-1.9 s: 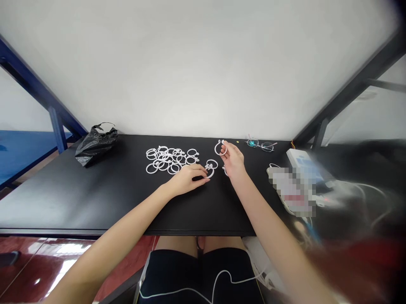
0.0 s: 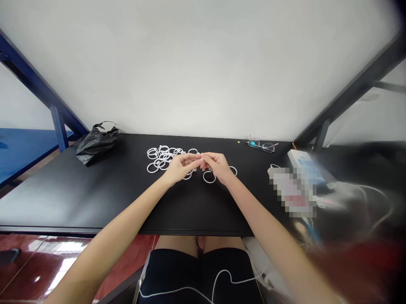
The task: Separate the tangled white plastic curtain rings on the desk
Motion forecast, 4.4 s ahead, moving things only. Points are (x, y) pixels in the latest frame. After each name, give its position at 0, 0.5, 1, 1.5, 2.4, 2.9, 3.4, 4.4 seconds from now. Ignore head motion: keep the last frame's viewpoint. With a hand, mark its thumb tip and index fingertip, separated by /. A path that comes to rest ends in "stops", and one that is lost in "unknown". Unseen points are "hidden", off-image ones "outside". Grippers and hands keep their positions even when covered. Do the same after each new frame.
white plastic curtain ring: (232, 171) (232, 171) hidden hidden (199, 160) hidden hidden hidden
left hand: (203, 162)/(203, 158) (197, 165)/(194, 158) (193, 164)/(193, 160) (199, 164)/(198, 153) (202, 167)/(201, 157) (197, 165)/(196, 156) (194, 164)/(194, 159) (195, 165)/(196, 161)
right hand: (201, 154)/(197, 160) (217, 151)/(223, 164) (219, 159)/(218, 157) (209, 155)/(207, 154) (199, 158)/(201, 158) (199, 159)/(204, 161) (206, 166)/(206, 165) (212, 163)/(211, 161)

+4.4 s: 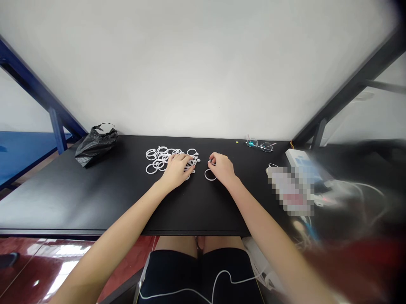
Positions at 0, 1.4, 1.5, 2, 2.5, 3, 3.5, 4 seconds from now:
white plastic curtain ring: (211, 163) (199, 161) (199, 161) (203, 175) (203, 175) (203, 170) (202, 161) (199, 161)
left hand: (193, 165)/(195, 161) (201, 168)/(200, 153) (201, 168)/(201, 154) (196, 166)/(198, 169) (193, 163)/(197, 165) (192, 161)/(194, 163) (200, 169)/(202, 163) (200, 168)/(201, 171)
right hand: (211, 163)/(209, 161) (202, 159)/(204, 157) (202, 159)/(204, 157) (196, 163)/(198, 161) (200, 162)/(202, 162) (207, 168)/(204, 165) (203, 157)/(201, 153) (200, 155)/(199, 154)

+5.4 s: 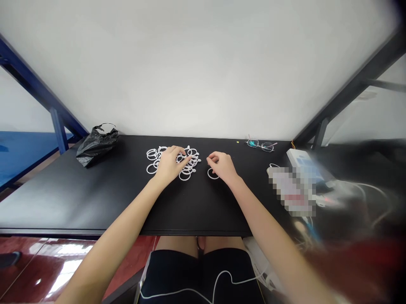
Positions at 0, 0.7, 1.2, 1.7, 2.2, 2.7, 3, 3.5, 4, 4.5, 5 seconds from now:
white plastic curtain ring: (213, 173) (212, 165) (209, 166) (203, 159) (197, 163) (193, 165) (189, 161) hidden hidden hidden hidden
left hand: (191, 156)/(185, 156) (188, 161)/(186, 160) (189, 162)/(188, 161) (196, 163)/(195, 155) (200, 167)/(196, 167) (193, 156)/(193, 170) (191, 154)/(186, 168) (192, 156)/(190, 165) (192, 157)/(193, 164) (193, 158)/(197, 160) (193, 157)/(196, 159)
right hand: (207, 159)/(207, 160) (210, 161)/(209, 160) (212, 162)/(211, 160) (208, 159)/(207, 158) (199, 159)/(204, 159) (195, 160)/(195, 163) (194, 165)/(194, 164) (196, 161)/(195, 160) stops

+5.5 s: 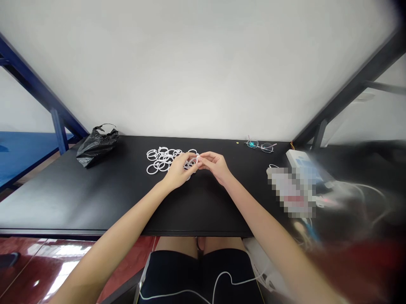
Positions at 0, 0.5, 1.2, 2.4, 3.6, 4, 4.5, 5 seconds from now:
pile of white curtain rings: (169, 161) (169, 161) (167, 162) (182, 166) (200, 171) stops
small bunch of white curtain rings: hidden hidden hidden hidden (191, 155) (197, 155) (202, 162) (195, 165)
left hand: (199, 163)/(198, 159) (189, 159)/(184, 150) (165, 146)/(161, 144) (170, 142)/(175, 146) (174, 159)/(174, 160) (176, 157)/(176, 151) (185, 148)/(189, 149) (194, 155)/(197, 158)
right hand: (198, 158)/(198, 158) (204, 153)/(204, 151) (180, 175)/(188, 152) (189, 158)/(189, 155) (195, 156)/(193, 153) (197, 153)/(196, 152) (195, 161)/(201, 160) (197, 162)/(201, 157)

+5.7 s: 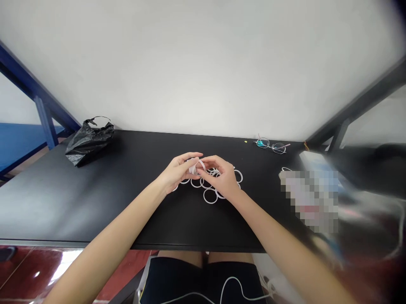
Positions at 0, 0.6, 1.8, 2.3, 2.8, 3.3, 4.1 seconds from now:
small bunch of white curtain rings: (195, 167) (197, 165) (198, 164) (204, 169) (198, 168) (198, 171) (190, 177)
left hand: (201, 161)/(203, 156) (201, 161)/(202, 153) (208, 178)/(211, 184) (218, 189)/(219, 197) (201, 166)/(186, 189) (200, 173)/(201, 159) (199, 174)/(206, 168)
right hand: (198, 171)/(199, 163) (210, 161)/(209, 161) (203, 167)/(200, 155) (199, 170)/(194, 157) (202, 180)/(192, 164) (190, 184)/(193, 180) (186, 187)/(184, 191)

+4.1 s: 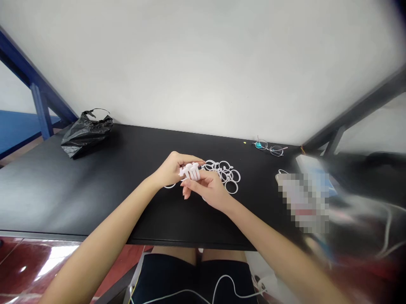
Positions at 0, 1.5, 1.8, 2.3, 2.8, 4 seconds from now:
small bunch of white curtain rings: (190, 172) (147, 155) stops
white plastic curtain ring: (170, 183) (170, 183) (170, 183) (175, 180) (177, 157) (184, 161)
white plastic curtain ring: hidden (187, 174) (187, 174) (187, 174) (189, 176) (188, 160)
left hand: (198, 171)/(205, 166) (147, 153)/(144, 148) (165, 173)/(172, 165) (174, 176)/(181, 172) (175, 155)/(175, 145) (183, 146)/(190, 150)
right hand: (186, 182)/(183, 187) (213, 155)/(211, 155) (211, 157)/(208, 156) (200, 166)/(198, 166) (190, 178)/(185, 180) (197, 167)/(194, 164)

